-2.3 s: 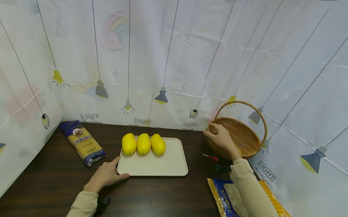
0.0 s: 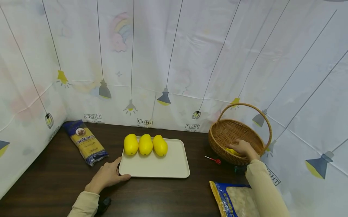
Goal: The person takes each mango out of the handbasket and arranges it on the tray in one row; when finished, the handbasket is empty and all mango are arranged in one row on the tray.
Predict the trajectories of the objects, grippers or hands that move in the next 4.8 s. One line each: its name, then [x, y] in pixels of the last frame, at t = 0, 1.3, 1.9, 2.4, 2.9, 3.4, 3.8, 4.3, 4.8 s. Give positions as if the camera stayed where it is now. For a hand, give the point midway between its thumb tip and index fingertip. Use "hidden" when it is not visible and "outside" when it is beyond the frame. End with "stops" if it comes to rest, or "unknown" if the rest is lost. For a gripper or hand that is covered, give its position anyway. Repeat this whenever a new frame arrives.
yellow mango: [233, 151] [230, 145] [227, 135] [214, 132] [199, 137] [185, 145] [179, 147] [175, 148] [174, 148]
right hand: [234, 142] [232, 141] [229, 132] [216, 129] [201, 134] [188, 142] [182, 144] [178, 145] [178, 145]

